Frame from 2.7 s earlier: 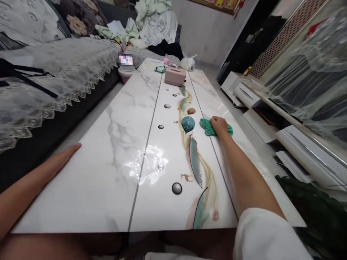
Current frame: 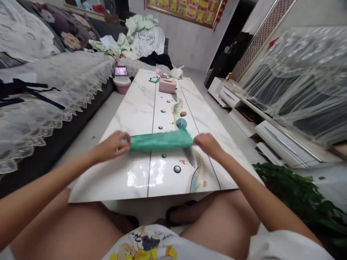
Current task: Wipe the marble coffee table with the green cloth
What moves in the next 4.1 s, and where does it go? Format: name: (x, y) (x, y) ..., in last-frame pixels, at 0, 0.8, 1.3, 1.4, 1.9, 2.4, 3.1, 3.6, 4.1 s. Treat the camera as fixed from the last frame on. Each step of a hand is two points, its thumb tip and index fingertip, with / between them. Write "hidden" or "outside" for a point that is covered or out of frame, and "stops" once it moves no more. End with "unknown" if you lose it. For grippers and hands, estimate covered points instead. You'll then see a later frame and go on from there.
green cloth: (161, 141) (154, 160) (154, 154) (154, 153) (155, 149) (152, 149) (157, 137) (107, 171) (125, 155)
left hand: (130, 148)/(126, 152) (156, 168)/(159, 153) (157, 159)/(160, 145) (157, 156)/(161, 144) (158, 147)/(161, 140) (97, 136)/(104, 138) (96, 137)/(102, 139) (74, 135)/(84, 136) (108, 145)/(105, 141)
right hand: (195, 142)/(196, 145) (160, 171)/(156, 152) (160, 158)/(158, 141) (160, 155)/(158, 139) (160, 150)/(159, 136) (154, 152)/(147, 149) (153, 139)/(147, 137) (115, 165)/(107, 164) (131, 136)/(133, 130)

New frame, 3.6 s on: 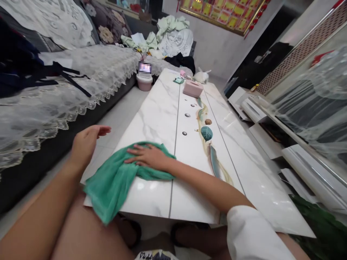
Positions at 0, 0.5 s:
green cloth: (126, 173) (145, 158)
left hand: (102, 128)/(110, 130) (130, 144)/(126, 138)
right hand: (135, 168)/(126, 164) (154, 138)/(156, 131)

